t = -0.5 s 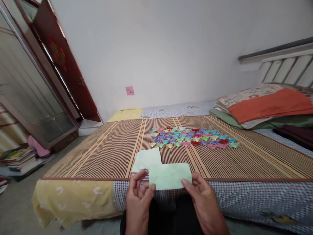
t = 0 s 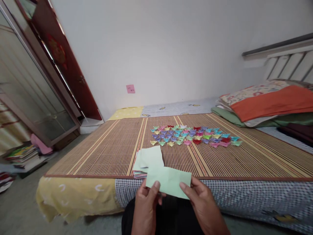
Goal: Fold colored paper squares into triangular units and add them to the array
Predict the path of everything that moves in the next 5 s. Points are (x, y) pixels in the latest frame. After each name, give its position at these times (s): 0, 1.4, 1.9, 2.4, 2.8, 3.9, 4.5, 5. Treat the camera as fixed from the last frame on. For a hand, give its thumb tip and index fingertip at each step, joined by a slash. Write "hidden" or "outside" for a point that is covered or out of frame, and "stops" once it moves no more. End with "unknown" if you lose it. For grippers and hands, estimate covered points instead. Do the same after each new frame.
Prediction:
light green paper square: (169, 181) (171, 195) (175, 194) (171, 206) (159, 184) (163, 180) (164, 179) (167, 192)
left hand: (162, 180)/(162, 184) (166, 190)/(171, 189) (159, 193)/(163, 191) (166, 190)/(167, 190) (155, 175)/(156, 173) (169, 185)/(168, 184) (166, 188)/(167, 188) (158, 182)/(162, 179)
right hand: (179, 182)/(177, 178) (179, 185)/(179, 190) (192, 175)/(185, 173) (175, 183)/(175, 183) (181, 183)/(179, 173) (173, 185)/(176, 193) (174, 184)/(174, 190) (180, 194)/(167, 189)

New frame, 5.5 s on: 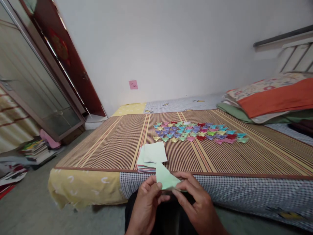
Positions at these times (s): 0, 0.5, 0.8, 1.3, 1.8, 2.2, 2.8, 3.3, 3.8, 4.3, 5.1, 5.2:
light green paper square: (166, 179) (167, 180) (168, 186) (170, 196) (168, 193) (168, 184) (169, 193) (171, 190) (167, 185) (163, 176) (160, 130) (160, 130)
left hand: (164, 181)/(166, 179) (168, 182)/(169, 186) (166, 184)/(169, 187) (167, 189)/(172, 190) (164, 183)/(166, 176) (167, 183)/(164, 170) (166, 185)/(167, 174) (174, 192)/(170, 171) (166, 186)/(166, 172) (164, 180)/(153, 162) (161, 127)/(160, 128) (161, 126)/(160, 128)
right hand: (177, 188)/(175, 194) (179, 184)/(184, 192) (186, 177)/(184, 179) (166, 183)/(166, 189) (170, 186)/(169, 190) (173, 181)/(166, 183) (173, 179)/(167, 181) (179, 180)/(168, 178) (178, 186)/(166, 180) (169, 177)/(172, 185) (165, 132)/(168, 139) (166, 132)/(167, 136)

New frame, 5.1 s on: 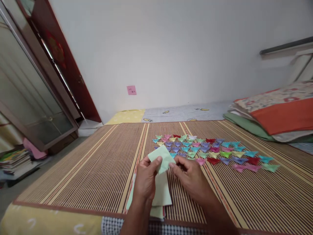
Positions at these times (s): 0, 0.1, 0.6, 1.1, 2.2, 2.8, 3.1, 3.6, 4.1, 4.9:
light green paper square: (162, 159) (162, 156) (162, 159) (159, 155) (160, 164) (159, 162) (159, 163) (158, 161) (161, 163) (163, 166)
left hand: (165, 156)/(162, 154) (164, 153)/(162, 152) (161, 154)/(161, 156) (153, 152)/(150, 147) (154, 151)/(162, 158) (156, 160)/(160, 157) (162, 166)/(160, 160) (158, 158)/(157, 160) (160, 157)/(159, 163) (164, 158)/(162, 165)
right hand: (170, 163)/(175, 174) (170, 161)/(173, 168) (167, 156)/(169, 162) (163, 154)/(168, 162) (166, 163)/(163, 163) (168, 158)/(165, 160) (168, 160)/(165, 160) (167, 157)/(166, 159) (166, 156)/(168, 163) (164, 158)/(168, 164)

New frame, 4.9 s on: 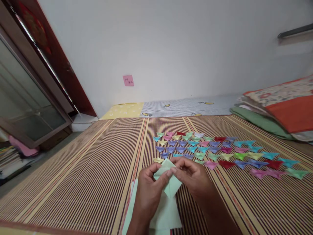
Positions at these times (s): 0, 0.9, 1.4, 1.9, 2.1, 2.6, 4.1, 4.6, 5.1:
light green paper square: (169, 178) (172, 172) (171, 176) (170, 177) (168, 175) (170, 176) (178, 190) (166, 166) (160, 158)
left hand: (172, 169)/(169, 175) (169, 167)/(166, 161) (174, 172)/(171, 175) (171, 168)/(167, 175) (167, 166)/(166, 173) (167, 165)/(170, 171) (177, 186)/(174, 189) (167, 163)/(161, 164) (159, 158)/(154, 158)
right hand: (172, 167)/(176, 174) (176, 164)/(180, 173) (173, 168)/(178, 178) (172, 166)/(172, 162) (170, 170)/(171, 173) (174, 164)/(181, 181) (174, 169)/(176, 175) unknown

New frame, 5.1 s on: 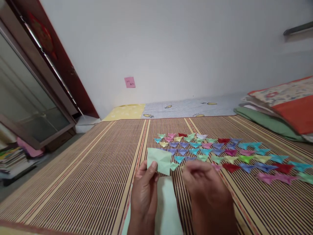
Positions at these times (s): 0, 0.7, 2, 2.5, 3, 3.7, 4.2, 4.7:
light green paper square: (159, 161) (169, 175) (168, 165) (168, 166) (169, 172) (173, 176) (170, 171) (173, 177)
left hand: (158, 161)/(154, 161) (168, 170)/(164, 173) (166, 167)/(164, 169) (166, 167)/(161, 171) (171, 168)/(167, 169) (178, 176)/(173, 185) (170, 172)/(169, 176) (176, 175)/(173, 189)
right hand: (178, 202)/(175, 184) (174, 171)/(178, 182) (172, 166)/(174, 174) (174, 166)/(177, 173) (174, 166)/(172, 169) (173, 170)/(174, 175) (182, 166)/(187, 179) (173, 172)/(171, 175)

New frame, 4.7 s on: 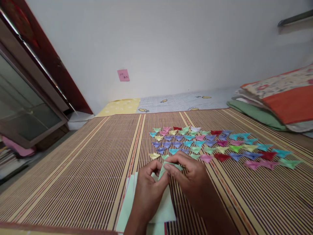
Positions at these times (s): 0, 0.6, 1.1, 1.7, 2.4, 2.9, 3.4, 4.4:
light green paper square: (166, 168) (169, 170) (169, 167) (169, 168) (158, 158) (157, 159) (160, 158) (164, 165)
left hand: (170, 167)/(166, 179) (169, 168)/(165, 178) (166, 165)/(168, 167) (161, 162)/(167, 154) (160, 160)/(164, 151) (159, 159)/(166, 157) (162, 163)/(158, 148) (158, 166)/(163, 152)
right hand: (166, 163)/(164, 167) (174, 159)/(177, 166) (173, 156)/(175, 162) (171, 155)/(174, 160) (166, 157)/(168, 158) (164, 162)/(161, 165) (168, 161)/(163, 165) (166, 163)/(164, 157)

